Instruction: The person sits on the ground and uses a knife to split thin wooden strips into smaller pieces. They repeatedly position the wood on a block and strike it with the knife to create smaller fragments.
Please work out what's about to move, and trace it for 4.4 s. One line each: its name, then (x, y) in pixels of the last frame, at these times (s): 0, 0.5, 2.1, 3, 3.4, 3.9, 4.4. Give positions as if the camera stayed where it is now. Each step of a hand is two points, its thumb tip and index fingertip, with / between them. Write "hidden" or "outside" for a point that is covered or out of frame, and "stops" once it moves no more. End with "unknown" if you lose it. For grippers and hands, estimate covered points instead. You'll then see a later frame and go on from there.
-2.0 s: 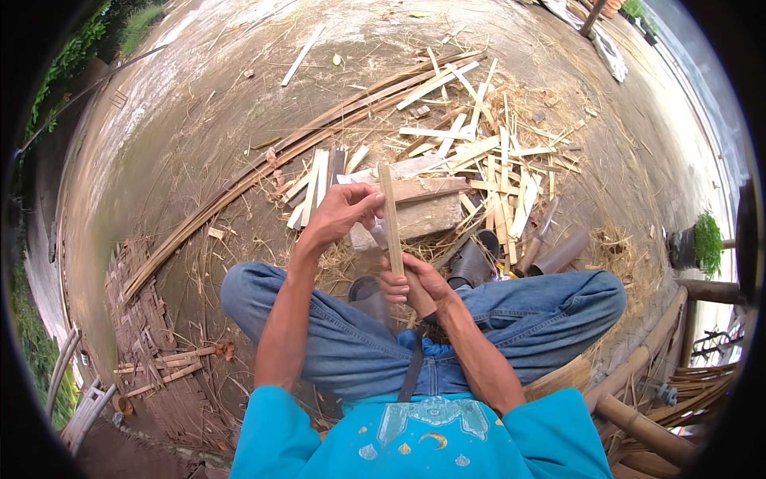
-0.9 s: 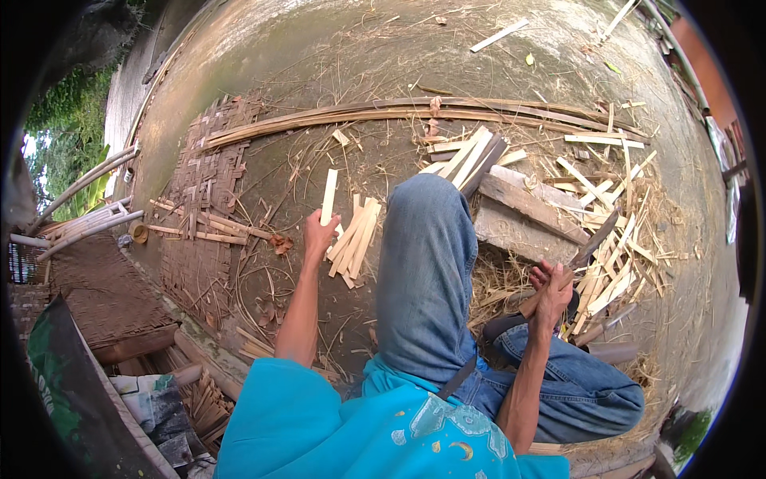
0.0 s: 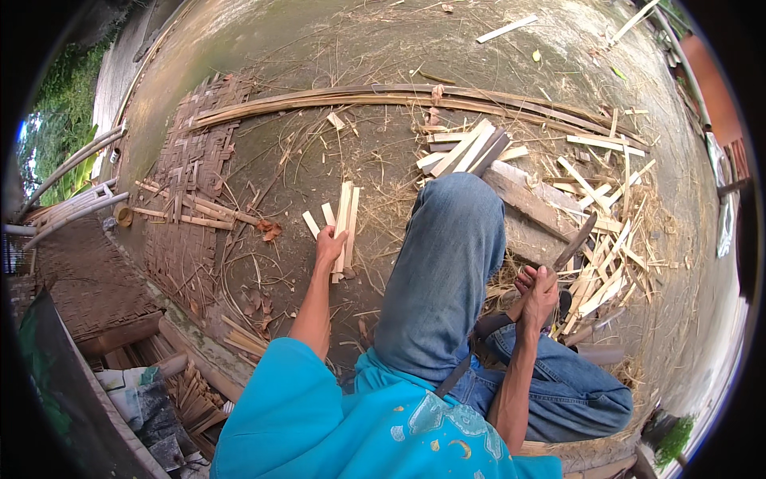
long knife with wooden handle: (561, 260) (559, 261) (557, 264) (553, 274) (585, 313) (599, 241) (603, 234)
bunch of short bamboo strips: (345, 228) (349, 218) (367, 248) (349, 281) hidden hidden hidden
left hand: (347, 232)/(339, 229) (354, 224)/(342, 220) (373, 261)/(361, 254) (391, 104)/(385, 95) (525, 233)/(529, 213) (516, 236)/(521, 219) (520, 235)/(523, 219)
right hand: (544, 266)/(539, 266) (542, 267)/(537, 268) (541, 271)/(534, 272) (546, 266)/(537, 267) (573, 296)/(570, 299) (584, 236)/(592, 244) (585, 225)/(588, 230)

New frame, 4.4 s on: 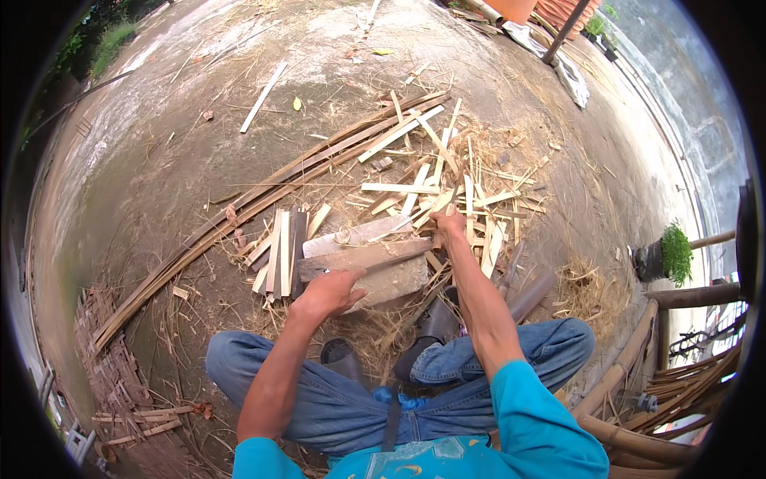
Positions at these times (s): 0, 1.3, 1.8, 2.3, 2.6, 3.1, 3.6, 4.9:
long knife with wooden handle: (454, 205) (399, 292) (374, 299) (367, 299) (360, 302) (344, 310) (366, 302) (410, 273)
flat bamboo strip: (433, 210) (344, 251) (340, 259) (339, 260) (336, 259) (342, 259) (331, 248) (338, 266)
left hand: (364, 292)/(360, 273) (322, 231)/(325, 237) (305, 229)/(314, 231) (292, 241)/(291, 215) (293, 238)/(299, 215) (300, 237)/(297, 212) (299, 220)/(296, 206) (334, 236)/(345, 244)
right hand: (431, 213)/(439, 213) (390, 306)/(390, 317) (376, 316)/(374, 331) (364, 307)/(365, 327) (360, 314)/(363, 330) (348, 323)/(353, 340) (364, 314)/(369, 329) (390, 283)/(391, 293)

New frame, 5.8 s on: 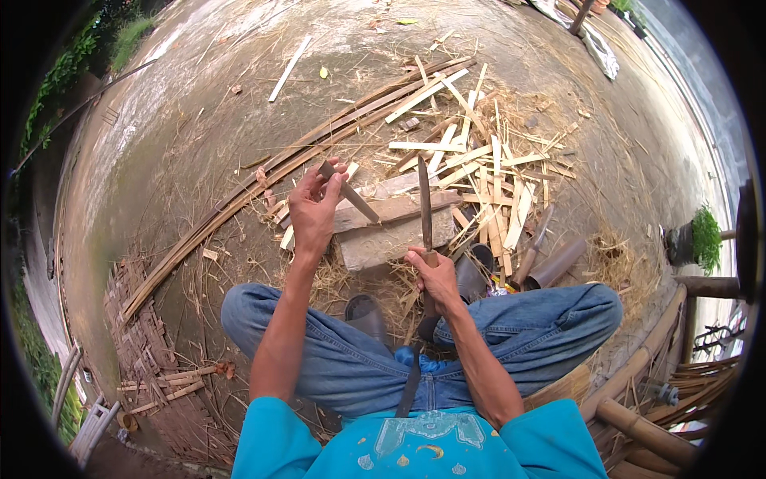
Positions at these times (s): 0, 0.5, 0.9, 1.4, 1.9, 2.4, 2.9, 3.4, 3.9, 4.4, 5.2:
long knife with wooden handle: (427, 238) (421, 231) (400, 212) (399, 214) (396, 211) (396, 209) (394, 203) (390, 204) (367, 203) (386, 240) (382, 243)
flat bamboo strip: (352, 195) (364, 185) (384, 205) (384, 207) (385, 207) (387, 209) (384, 207) (378, 204) (367, 216) (340, 206) (350, 205)
left hand: (338, 175)/(334, 157) (372, 193)/(364, 169) (390, 210)/(389, 191) (389, 210)/(390, 190) (388, 211)/(389, 190) (388, 211)/(389, 189) (388, 206)/(388, 185) (388, 215)/(378, 191) (360, 190)/(361, 212) (301, 192)/(306, 210) (324, 190)/(318, 210)
right hand: (409, 254)/(409, 254) (412, 238)/(405, 230) (409, 209)/(397, 243) (407, 212)/(395, 245) (402, 212)/(387, 233) (400, 214)/(384, 206) (400, 214)/(391, 195) (398, 214)/(388, 198) (378, 223)/(374, 202) (388, 245)/(378, 264) (386, 253)/(377, 273)

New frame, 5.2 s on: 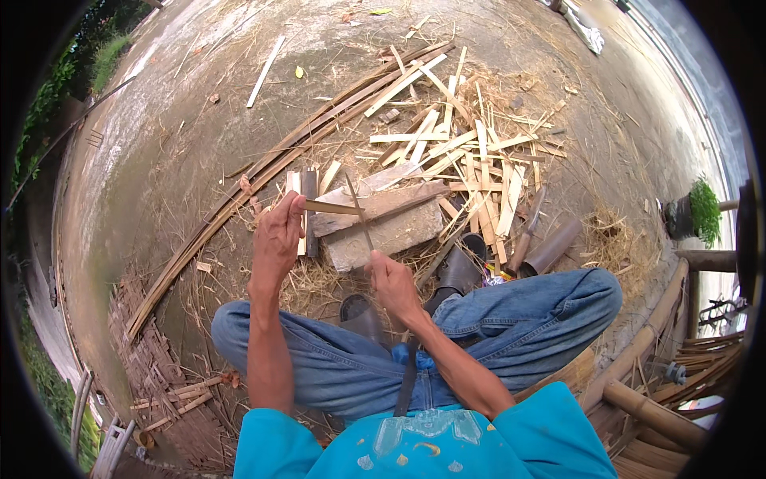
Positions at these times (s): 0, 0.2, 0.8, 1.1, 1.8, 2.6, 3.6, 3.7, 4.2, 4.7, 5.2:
long knife with wooden handle: (369, 242) (342, 241) (385, 250) (379, 248) (386, 254) (363, 260) (397, 195) (392, 203) (420, 157) (433, 174) (457, 213)
flat bamboo strip: (329, 208) (334, 208) (335, 209) (333, 208) (335, 208) (328, 212) (340, 201) (351, 195) (367, 205) (348, 209) (136, 280)
left hand: (301, 196)/(299, 215) (308, 198)/(304, 214) (312, 204)/(309, 202) (319, 207)/(320, 203) (315, 196)/(314, 183) (301, 194)/(303, 203) (347, 191)/(359, 197) (357, 196)/(366, 205) (373, 205)/(384, 212) (353, 194)/(383, 194) (116, 278)/(131, 258)
right hand: (373, 252)/(367, 272) (354, 254)/(351, 273) (391, 258)/(393, 273) (384, 255)/(376, 281) (393, 258)/(386, 281) (370, 274)/(368, 290) (387, 201)/(398, 200) (401, 208)/(409, 206) (394, 178)/(395, 180) (406, 194)/(409, 200) (435, 227)/(437, 230)

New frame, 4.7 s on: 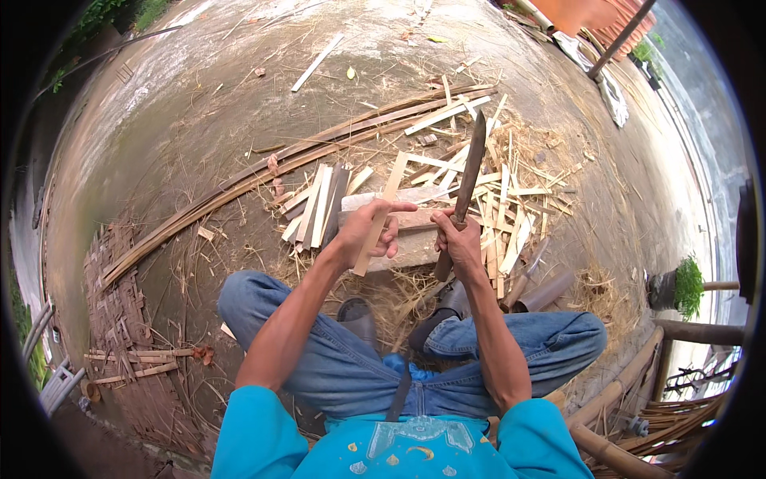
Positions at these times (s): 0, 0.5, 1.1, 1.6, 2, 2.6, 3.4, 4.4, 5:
long knife with wooden handle: (463, 201) (470, 243) (466, 244) (509, 267) (507, 225) (485, 220) (429, 257) (381, 262) (389, 264)
flat bamboo strip: (381, 213) (147, 222) (233, 337) hidden hidden hidden hidden hidden hidden
flat bamboo strip: (504, 193) (504, 193) (504, 193) (504, 193) (504, 193) (451, 177) (359, 200) (358, 210) (360, 208)
left hand: (390, 200)/(415, 208) (126, 212)/(149, 197) (220, 326)/(215, 327) (365, 175)/(365, 165) (375, 251)/(373, 235) (391, 200)/(386, 190) (359, 185)/(363, 174) (344, 193)/(347, 194) (343, 191)/(348, 193)
right hand: (435, 213)/(435, 219) (447, 251)/(449, 254) (446, 246)/(446, 253) (497, 253)/(494, 258) (495, 229)/(502, 232) (463, 230)/(464, 228) (408, 261)/(409, 267) (376, 277)/(376, 280) (380, 278)/(382, 285)

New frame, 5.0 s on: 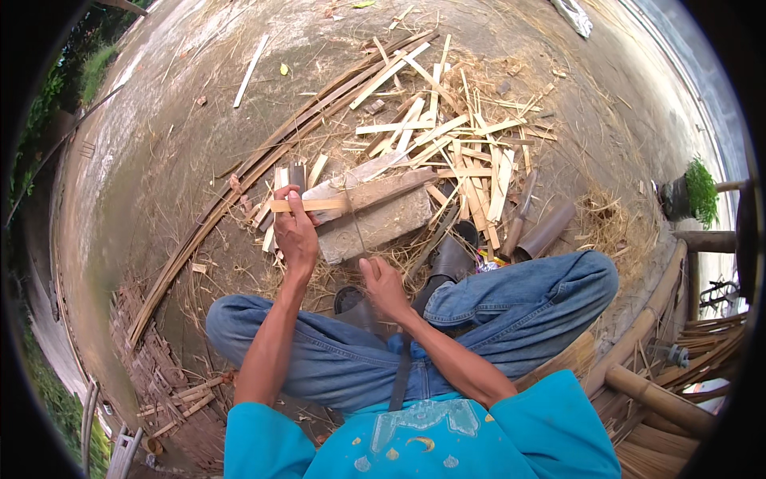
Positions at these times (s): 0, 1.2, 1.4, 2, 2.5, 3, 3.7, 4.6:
long knife with wooden handle: (363, 247) (389, 201) (467, 171) (480, 182) (469, 187) (364, 226) (367, 240) (371, 242)
flat bamboo strip: (309, 205) (348, 193) (367, 200) (374, 211) (368, 198) (321, 198) (313, 198) (307, 198)
left hand: (288, 194)/(296, 193) (346, 196)/(353, 207) (355, 214)/(366, 225) (363, 228)/(371, 238) (356, 218)/(369, 223) (326, 198)/(329, 195) (283, 188)/(282, 176) (287, 183)/(296, 192)
right hand: (357, 264)/(363, 269) (408, 215)/(414, 212) (453, 182)/(458, 188) (467, 193)/(469, 199) (458, 201)/(464, 208) (346, 248)/(350, 252) (355, 256)/(369, 264) (370, 251)/(364, 265)

